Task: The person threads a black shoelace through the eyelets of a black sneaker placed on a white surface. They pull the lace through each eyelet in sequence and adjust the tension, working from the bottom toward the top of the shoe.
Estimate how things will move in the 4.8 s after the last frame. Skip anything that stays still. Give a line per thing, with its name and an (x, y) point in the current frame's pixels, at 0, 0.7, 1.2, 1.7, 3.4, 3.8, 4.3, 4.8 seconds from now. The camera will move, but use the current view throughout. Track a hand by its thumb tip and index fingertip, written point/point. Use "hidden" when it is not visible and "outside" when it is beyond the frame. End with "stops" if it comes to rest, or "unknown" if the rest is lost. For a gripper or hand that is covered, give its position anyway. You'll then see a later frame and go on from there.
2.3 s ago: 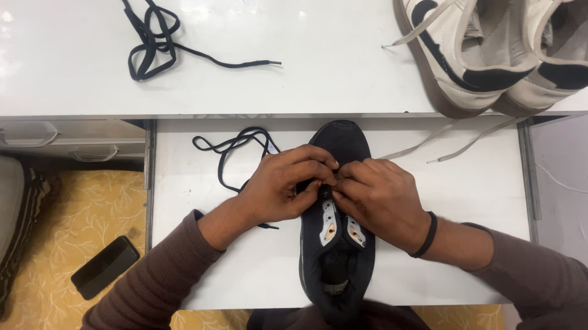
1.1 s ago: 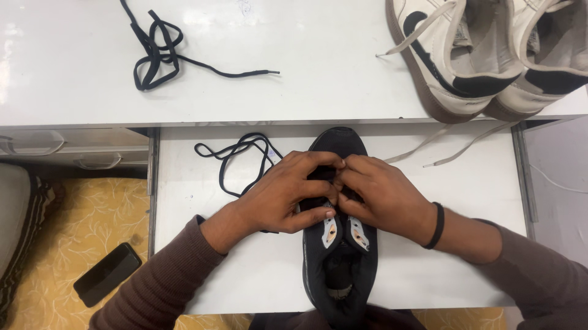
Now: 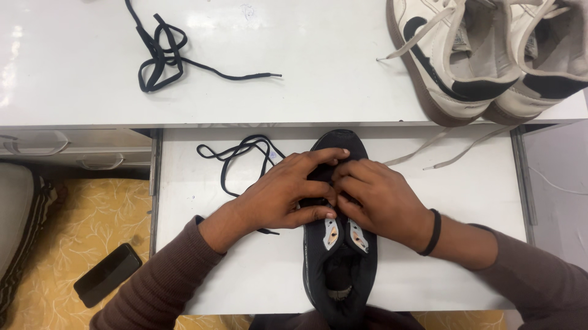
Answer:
black shoelace: (244, 158) (242, 157) (244, 155) (259, 162) (273, 169) (273, 167) (268, 165) (259, 153)
left hand: (333, 220)/(331, 204) (331, 214)/(327, 197) (329, 214)/(322, 199) (329, 217)/(318, 202) outside outside (377, 173)/(400, 154) (341, 229)/(325, 203)
right hand: (338, 202)/(340, 193) (332, 200)/(328, 191) (361, 203)/(360, 207) (418, 222)/(421, 229) (399, 214)/(401, 220) (396, 215)/(396, 220) (390, 205)/(386, 211) (396, 195)/(395, 202)

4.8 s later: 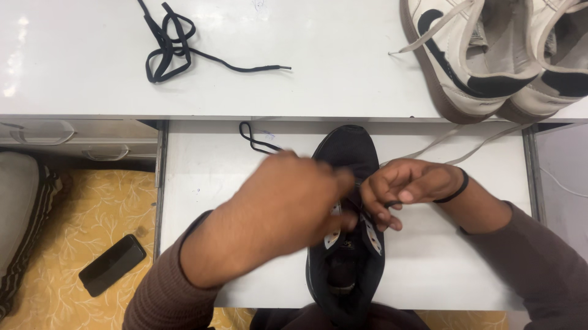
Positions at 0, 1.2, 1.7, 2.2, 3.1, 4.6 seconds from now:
black sneaker: (345, 227) (360, 230) (353, 220) (350, 213) stops
black shoelace: (266, 148) (293, 167) (285, 159) (288, 156) (288, 157) (293, 165)
left hand: (349, 227)/(333, 201) (332, 260)/(312, 238) (343, 250)/(335, 224) (346, 255)/(348, 198) (354, 231)/(321, 206) (352, 230)/(323, 205)
right hand: (405, 194)/(404, 202) (496, 210)/(494, 215) (361, 192)/(358, 155) (358, 186)/(358, 172) (356, 181)/(359, 173) (478, 212)/(496, 191)

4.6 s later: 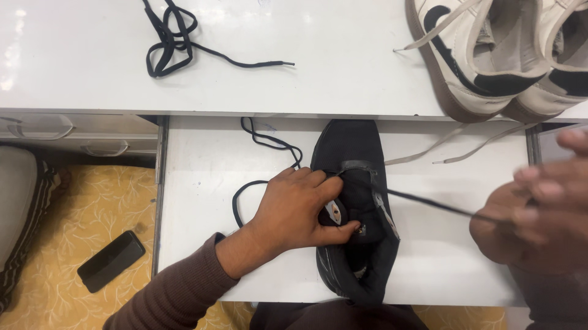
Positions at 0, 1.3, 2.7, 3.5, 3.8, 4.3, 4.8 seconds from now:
black shoelace: (296, 161) (296, 159) (300, 164) (273, 141) (264, 139) (316, 160) (252, 137)
left hand: (354, 227)/(324, 202) (357, 224)/(324, 202) (356, 226)/(323, 206) (318, 185)/(326, 164) (318, 179)/(316, 175) (276, 160)/(293, 171) (19, 88)/(45, 11)
right hand: (482, 209)/(501, 189) (358, 178)/(367, 166) (543, 245)/(503, 194) (354, 203)/(362, 183) (354, 203)/(365, 185) stops

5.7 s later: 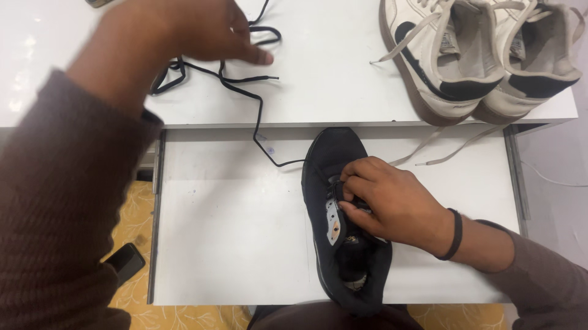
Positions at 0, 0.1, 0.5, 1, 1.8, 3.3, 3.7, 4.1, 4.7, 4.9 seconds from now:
black shoelace: (259, 110) (261, 116) (261, 116) (261, 123) (281, 121) (295, 141) (282, 129) (290, 123) (342, 137) (345, 142)
left hand: (266, 56)/(237, 38) (278, 71)/(255, 46) (318, 238)/(347, 209) (316, 238)/(322, 219) (315, 233)/(314, 214) (300, 148)/(292, 134) (271, 102)/(260, 100) (276, 71)/(265, 75) (338, 132)/(319, 132) (317, 130)/(312, 130)
right hand: (345, 209)/(355, 201) (345, 209)/(356, 200) (349, 211)/(355, 199) (356, 199)/(359, 194) (393, 218)/(391, 225) (354, 210)/(351, 182) (345, 210)/(341, 187) (345, 209)/(342, 186) (342, 190)/(354, 157) (361, 165)/(365, 152)

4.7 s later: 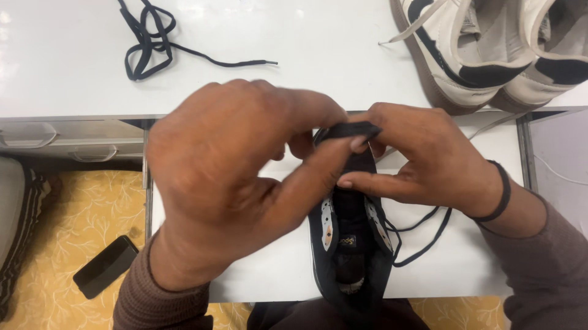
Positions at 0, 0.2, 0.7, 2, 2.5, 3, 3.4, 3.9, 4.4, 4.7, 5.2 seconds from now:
black shoelace: (349, 130) (351, 135) (310, 120) (214, 121) (225, 128) (339, 159) (374, 181) (393, 167) (384, 174) (390, 150) (378, 169)
left hand: (350, 126)/(329, 127) (324, 124)/(319, 124) (290, 100)/(287, 106) (141, 82)/(128, 89) (189, 97)/(163, 102) (344, 142)/(319, 143) (371, 181)/(357, 164) (346, 188)/(334, 166) (390, 193)/(387, 157) (370, 186)/(370, 145) (367, 142)/(351, 127)
right hand: (346, 185)/(359, 150) (367, 159)/(372, 145) (379, 169)/(390, 121) (335, 202)/(333, 175) (323, 187)/(330, 152) (340, 207)/(344, 147) (383, 197)/(388, 175) (503, 119)/(503, 85) (384, 197)/(364, 160) (477, 114)/(452, 131) (405, 211)/(414, 188)

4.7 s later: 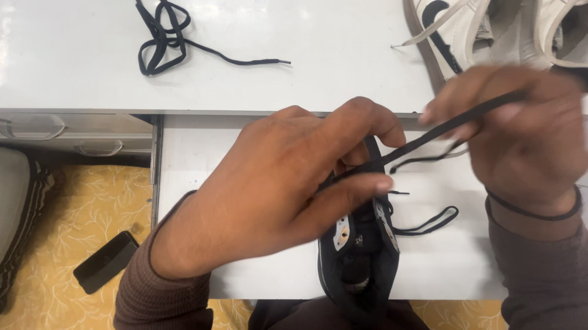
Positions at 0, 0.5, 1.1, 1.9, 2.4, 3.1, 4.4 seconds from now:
black shoelace: (404, 149) (392, 168) (411, 229) (311, 148) (299, 164) (302, 153) (303, 160)
left hand: (385, 184)/(385, 144) (383, 140)/(367, 125) (385, 162)/(370, 119) (332, 272)/(354, 238) (325, 268)/(327, 253) (324, 269)/(319, 248) (301, 250)/(308, 214)
right hand: (493, 115)/(466, 132) (416, 211)/(427, 188) (356, 183)/(356, 171) (357, 189)/(344, 179) (344, 176)/(328, 173) (344, 181)/(331, 166) (335, 179)/(332, 165)

